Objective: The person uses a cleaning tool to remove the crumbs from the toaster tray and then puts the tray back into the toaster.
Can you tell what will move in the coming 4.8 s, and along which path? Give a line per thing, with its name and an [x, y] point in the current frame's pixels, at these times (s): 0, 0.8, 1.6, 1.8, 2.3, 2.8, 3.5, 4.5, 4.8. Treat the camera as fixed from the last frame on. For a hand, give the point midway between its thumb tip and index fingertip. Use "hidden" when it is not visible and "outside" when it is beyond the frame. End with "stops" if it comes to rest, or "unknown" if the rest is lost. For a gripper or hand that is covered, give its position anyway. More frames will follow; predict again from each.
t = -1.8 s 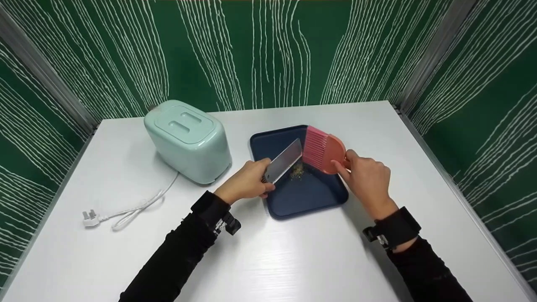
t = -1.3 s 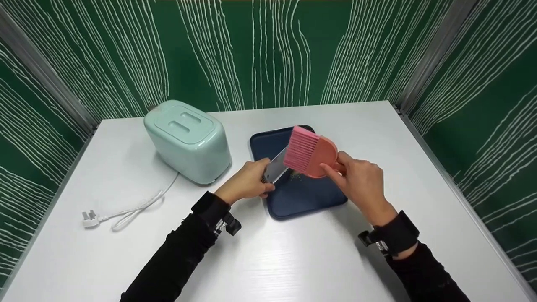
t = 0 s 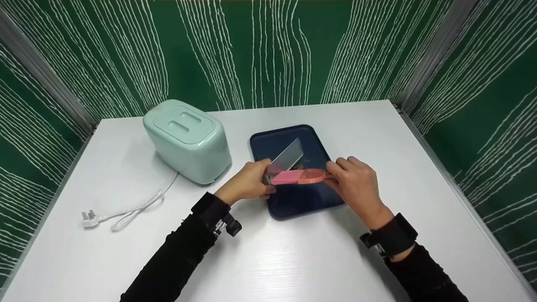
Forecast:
orange hand brush with pink bristles: [306, 176] [317, 173] [324, 167] [325, 166] [325, 170] [324, 171] [325, 167] stops
right hand: [338, 175] [347, 169] [355, 167] [355, 166] [356, 169] [355, 170] [356, 167] stops

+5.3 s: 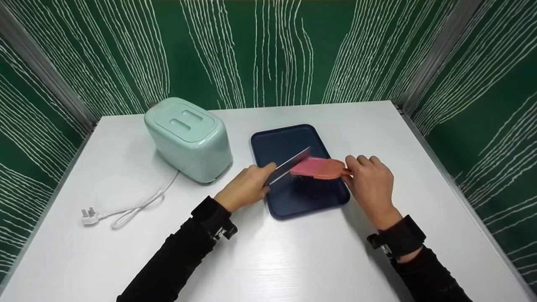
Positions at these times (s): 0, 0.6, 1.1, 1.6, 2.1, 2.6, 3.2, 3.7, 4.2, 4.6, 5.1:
orange hand brush with pink bristles: [326, 169] [322, 174] [319, 176] [305, 190] [299, 194] [305, 190] [319, 179] [327, 171] [327, 166] [327, 170] [324, 173]
right hand: [357, 167] [352, 174] [350, 176] [336, 185] [328, 188] [335, 185] [351, 175] [358, 170] [359, 166] [357, 171] [356, 174]

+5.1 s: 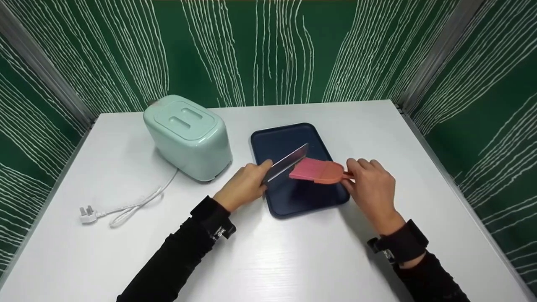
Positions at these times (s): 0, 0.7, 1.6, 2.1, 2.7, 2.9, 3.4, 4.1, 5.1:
orange hand brush with pink bristles: [325, 172] [328, 164] [324, 172] [329, 162] [328, 167] [326, 170] [333, 159] [330, 153] [326, 161]

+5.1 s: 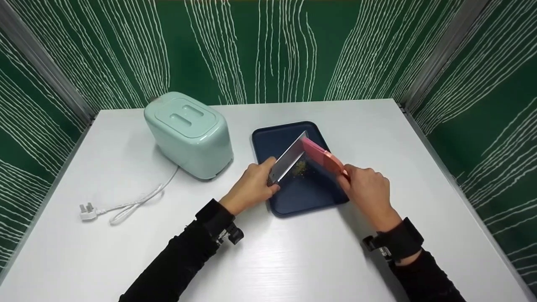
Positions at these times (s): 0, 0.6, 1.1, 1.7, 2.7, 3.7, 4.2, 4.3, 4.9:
orange hand brush with pink bristles: [328, 159] [334, 152] [331, 155] [329, 170] [328, 164] [329, 164] [330, 164] [330, 164] [323, 174]
left hand: [287, 178] [288, 178] [289, 177] [282, 174] stops
right hand: [355, 176] [359, 168] [358, 174] [358, 173] [354, 166] [354, 166] [355, 165] [355, 165] [349, 173]

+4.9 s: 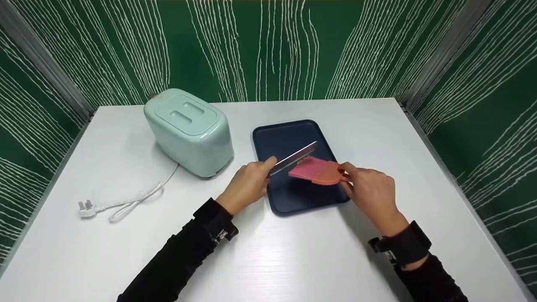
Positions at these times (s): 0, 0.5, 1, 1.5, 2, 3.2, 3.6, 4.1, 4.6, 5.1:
metal toaster crumb tray: [292, 159] [288, 157] [289, 157] [287, 156] [288, 157] [291, 159] [288, 156] [286, 153] stops
orange hand brush with pink bristles: [324, 173] [327, 165] [327, 166] [323, 171] [325, 166] [325, 173] [333, 167] [360, 148] [375, 149] [376, 156]
left hand: [278, 173] [277, 172] [279, 173] [276, 171] [278, 172] [274, 171] [279, 172] [284, 174] [288, 170] [289, 168]
right hand: [350, 173] [352, 166] [352, 167] [348, 170] [351, 166] [351, 174] [360, 171] [382, 169] [394, 166] [395, 169]

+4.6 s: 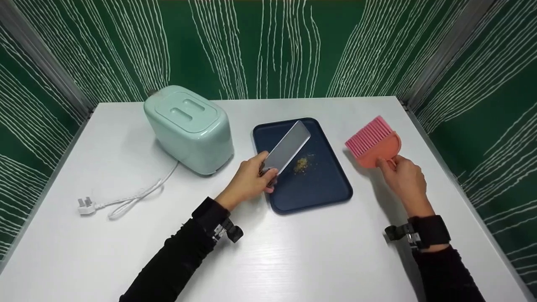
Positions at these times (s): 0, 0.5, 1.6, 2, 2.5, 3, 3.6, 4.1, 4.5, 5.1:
metal toaster crumb tray: [285, 149] [284, 149] [282, 149] [283, 146] [292, 147] [289, 147] [288, 147] [284, 151] [276, 159] [256, 175]
orange hand brush with pink bristles: [377, 148] [377, 155] [373, 161] stops
left hand: [288, 168] [289, 166] [290, 163] [297, 161] [307, 161] [304, 161] [301, 164] [285, 158] [267, 143] [234, 124]
right hand: [395, 165] [396, 168] [391, 170] [362, 159] [311, 164] [297, 163] [300, 159] [299, 165] [292, 171] [275, 185]

